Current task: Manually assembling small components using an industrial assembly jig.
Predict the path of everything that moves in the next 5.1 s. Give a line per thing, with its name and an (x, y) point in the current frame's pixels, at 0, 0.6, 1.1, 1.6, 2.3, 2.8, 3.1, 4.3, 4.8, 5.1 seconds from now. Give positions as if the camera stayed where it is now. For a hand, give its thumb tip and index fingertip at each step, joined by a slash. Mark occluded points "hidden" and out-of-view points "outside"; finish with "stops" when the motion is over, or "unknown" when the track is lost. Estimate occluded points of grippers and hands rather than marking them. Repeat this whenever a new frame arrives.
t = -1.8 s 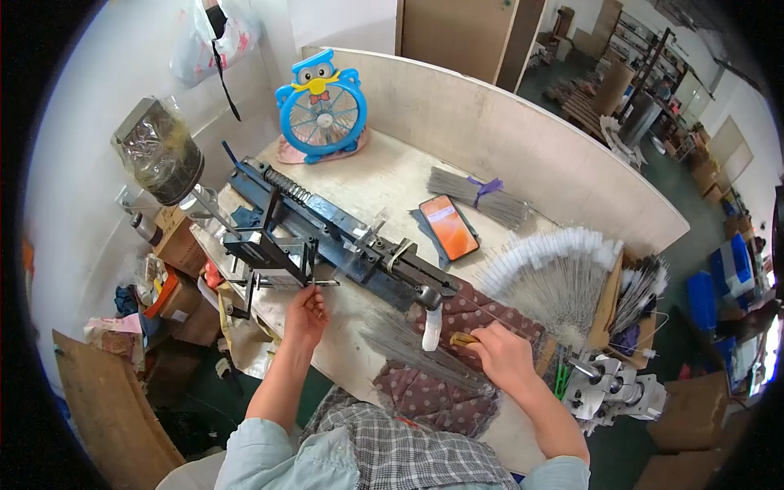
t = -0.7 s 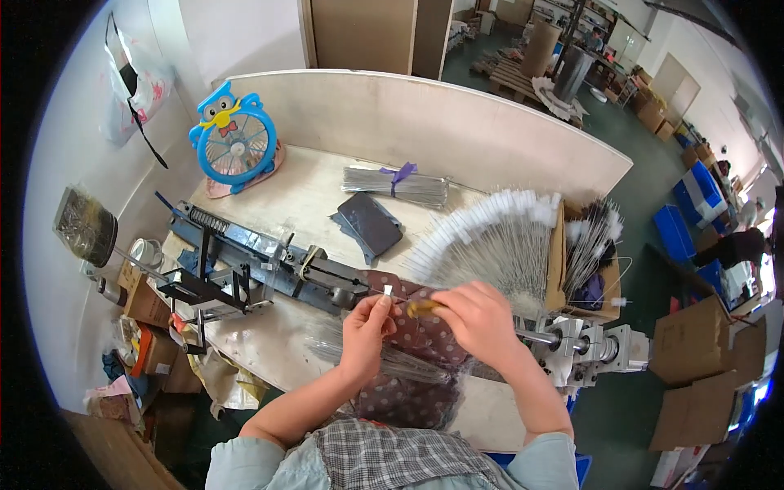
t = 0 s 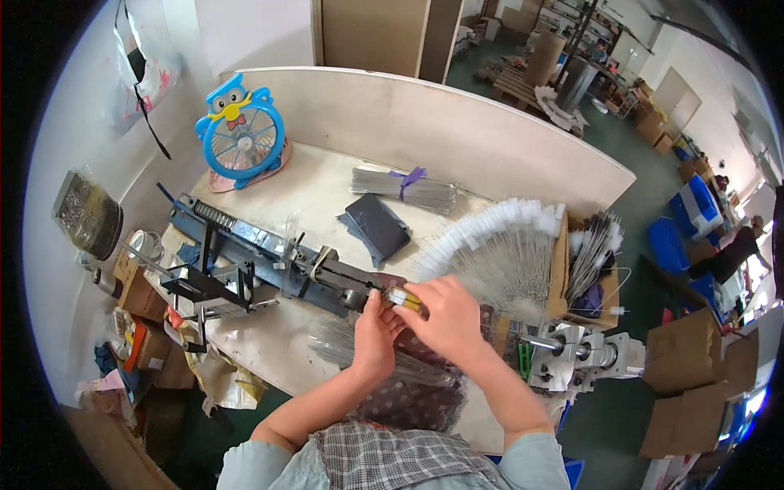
brass comb tool: (405, 299) (402, 298) (394, 296) (399, 295) (403, 308) (398, 316) stops
black bristle dispenser lever: (198, 342) (198, 342) (198, 342) (198, 342) (198, 342) (198, 342) (194, 325) (197, 344) stops
thin wire brush stem: (416, 308) (416, 308) (416, 308) (416, 308) (416, 308) (416, 308) (416, 308) (435, 318) hidden hidden
thin wire brush stem: hidden hidden hidden hidden hidden hidden hidden (501, 253) (470, 314) (460, 313)
white bristle tuft: (396, 296) (399, 298) (393, 301) (401, 299) (412, 300) (412, 300) (412, 300) (417, 315) hidden hidden
left hand: (371, 293)/(399, 296) (396, 300)/(399, 299) (393, 302)/(394, 305) (390, 301)/(396, 302) (358, 300)/(393, 300) (200, 328)/(211, 328) (182, 326)/(196, 334) (493, 329)/(496, 312) (469, 311)/(478, 296) (340, 325)/(352, 334)
right hand: (406, 306)/(412, 288) (420, 315)/(417, 298) (411, 314)/(409, 298) (409, 312)/(413, 292) (443, 319)/(445, 310) (453, 371)/(455, 367) (463, 373)/(470, 370) (524, 305)/(524, 299) (463, 319)/(467, 312) (385, 299)/(389, 293)

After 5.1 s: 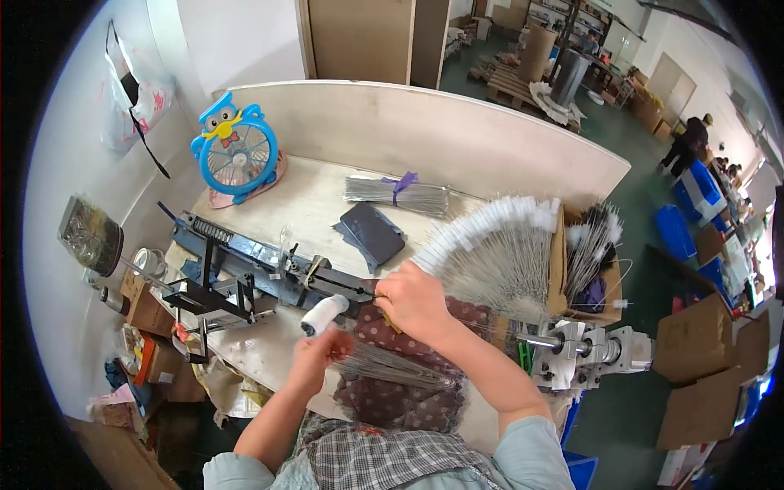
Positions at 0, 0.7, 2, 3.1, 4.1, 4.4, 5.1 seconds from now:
brass comb tool: (392, 323) (392, 323) (433, 312) (398, 303) (395, 298) (395, 300) (393, 319)
white-wrapped jig lever handle: (323, 314) (372, 336) (364, 331) stops
white bristle tuft: hidden hidden (405, 314) (370, 302) (377, 309) (373, 310) (399, 311)
left hand: (336, 330)/(349, 339) (386, 331)/(388, 331) (411, 321)/(420, 325) (369, 299)/(396, 303) (389, 307)/(393, 305) (393, 307)/(397, 304) (373, 330)/(380, 320)
right hand: (378, 303)/(382, 298) (413, 325)/(414, 316) (447, 314)/(445, 302) (396, 312)/(400, 290) (406, 312)/(405, 291) (415, 317)/(417, 298) (441, 370)/(442, 361)

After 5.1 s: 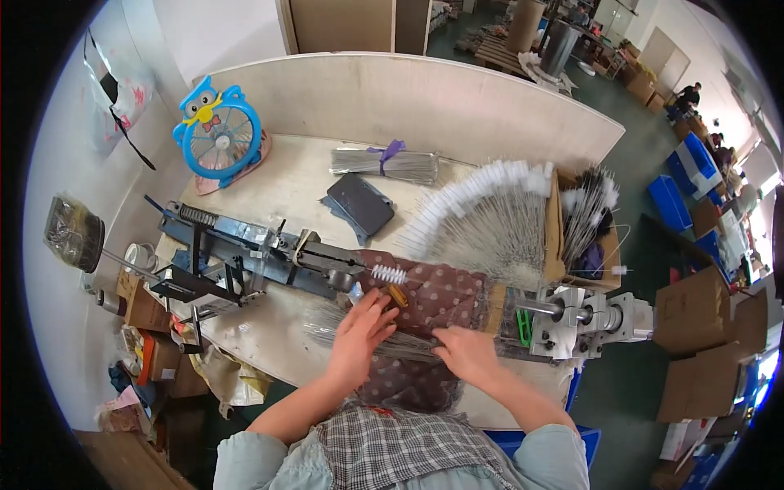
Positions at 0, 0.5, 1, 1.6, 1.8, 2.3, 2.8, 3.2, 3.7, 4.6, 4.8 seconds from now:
brass comb tool: (397, 295) (397, 295) (397, 295) (397, 295) (397, 295) (397, 295) (397, 295) (397, 295) (383, 290) (420, 271) (431, 275)
white-wrapped jig lever handle: (355, 294) (355, 294) (355, 294) (355, 294) (355, 294) (355, 294) (355, 294) (364, 310) (355, 304) (360, 308) (360, 308)
black bristle dispenser lever: (196, 344) (180, 326) (194, 345) stops
thin wire brush stem: hidden hidden hidden (438, 345) (530, 258) (469, 284) (447, 290) (464, 288) (421, 278) stops
left hand: (364, 306)/(372, 295) (169, 329)/(180, 331) (317, 319)/(326, 312) (365, 334)/(386, 347) (456, 329)/(457, 324) (455, 271)/(455, 260) (298, 290)/(324, 305) (374, 310)/(359, 323) (371, 317)/(358, 307) (340, 311)/(346, 313) (409, 292)/(417, 297)
right hand: (438, 345)/(439, 335) (457, 342)/(458, 340) (467, 345)/(462, 340) (502, 348)/(498, 337) (565, 296)/(562, 280) (499, 297)/(498, 289) (369, 275)/(374, 271) (375, 273)/(377, 269) (385, 301)/(391, 293) (432, 279)/(431, 268) (441, 282)/(440, 269)

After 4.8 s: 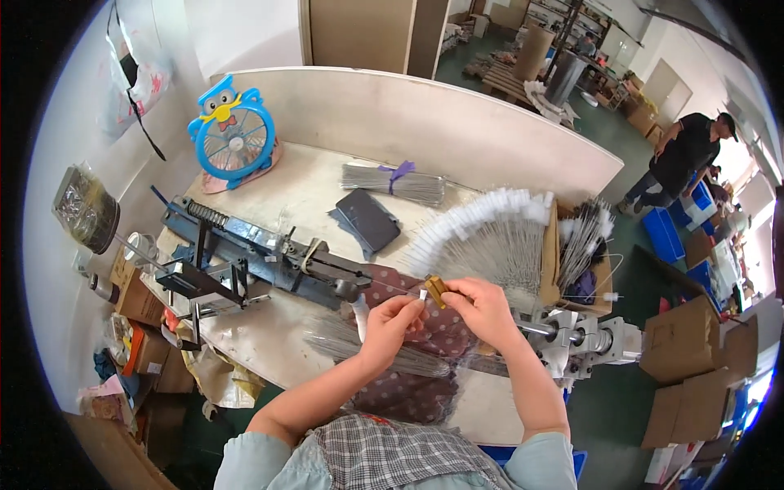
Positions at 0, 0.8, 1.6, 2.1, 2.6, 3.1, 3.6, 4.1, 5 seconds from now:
brass comb tool: (436, 290) (398, 286) (394, 283) (390, 283) (392, 282) (396, 289) (388, 305) stops
thin wire brush stem: (404, 290) (404, 290) (404, 290) (404, 290) (404, 290) (404, 290) (404, 290) (404, 290) (482, 327)
white bristle tuft: (423, 294) (389, 285) (386, 283) (391, 289) (391, 287) (402, 291) (402, 291) (402, 291) hidden
left hand: (414, 305)/(421, 311) (386, 292)/(396, 298) (385, 292)/(389, 288) (381, 290)/(387, 289) (387, 291)/(391, 289) (352, 286)/(389, 287) (259, 317)/(268, 309) (207, 333)/(209, 328) (467, 344)/(467, 336)
right hand: (446, 297)/(445, 286) (406, 285)/(406, 278) (403, 299)/(399, 282) (403, 300)/(399, 283) (404, 300)/(408, 282) (428, 312)/(429, 302) (452, 357)/(453, 356) (460, 360)/(462, 359) (525, 294)/(524, 289)

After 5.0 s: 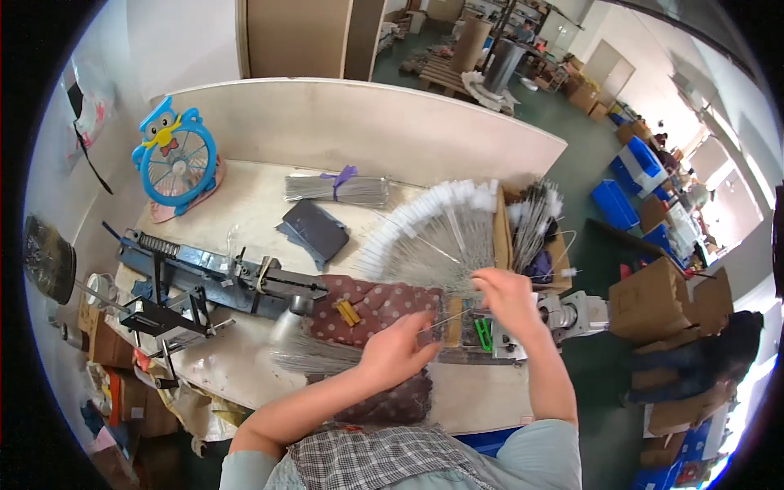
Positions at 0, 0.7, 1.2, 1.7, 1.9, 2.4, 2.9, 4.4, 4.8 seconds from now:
brass comb tool: (348, 312) (348, 312) (348, 312) (348, 312) (350, 316) (354, 327) (392, 299) (347, 290) (345, 296)
white-wrapped jig lever handle: (287, 326) (287, 326) (330, 333) (324, 326) (322, 328) (327, 333) stops
thin wire brush stem: (441, 250) (376, 306) (413, 306) (394, 303) stops
white bristle tuft: hidden hidden hidden hidden hidden hidden (372, 301) (336, 293) (343, 296)
left hand: (430, 341)/(428, 333) (347, 341)/(359, 343) (334, 328)/(322, 343) (339, 332)/(335, 326) (332, 336)/(313, 329) (211, 329)/(221, 334) (366, 313)/(374, 314) (337, 301)/(343, 297) (342, 302)/(344, 298)
right hand: (478, 283)/(477, 278) (392, 312)/(392, 306) (332, 297)/(333, 294) (361, 330)/(362, 321) (344, 323)/(349, 316) (368, 331)/(363, 320) (403, 303)/(398, 289) (358, 305)/(351, 290) (365, 309)/(359, 292)

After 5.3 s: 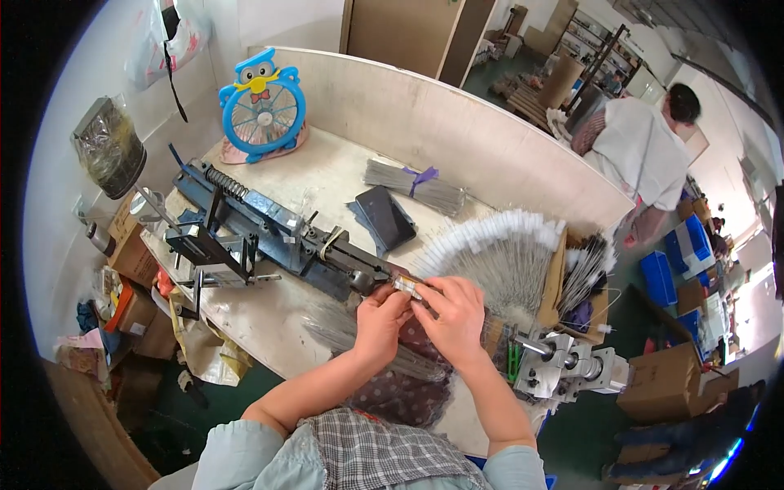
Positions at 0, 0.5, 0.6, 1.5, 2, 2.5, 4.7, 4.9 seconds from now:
brass comb tool: (408, 287) (409, 285) (406, 286) (401, 310) (401, 310) (401, 310) (401, 310) (387, 310)
white-wrapped jig lever handle: (382, 315) (382, 315) (382, 315) (382, 315) (382, 315) (382, 315) (375, 316) (364, 308)
black bristle dispenser lever: (192, 310) (192, 310) (192, 310) (186, 284) (196, 309) stops
thin wire brush stem: hidden hidden hidden hidden hidden (450, 364) (466, 310) (466, 310)
left hand: (405, 293)/(405, 288) (391, 286)/(404, 289) (374, 282)/(398, 289) (176, 289)/(188, 290) (278, 311)/(288, 308) (340, 294)/(369, 317) (391, 309)/(388, 318) (381, 324)/(367, 322)
right hand: (419, 304)/(420, 288) (419, 302)/(424, 285) (428, 309)/(432, 296) (435, 372)/(437, 368) (459, 374)/(459, 368) (501, 373)/(496, 365) (420, 314)/(419, 306) (397, 312)/(398, 301)

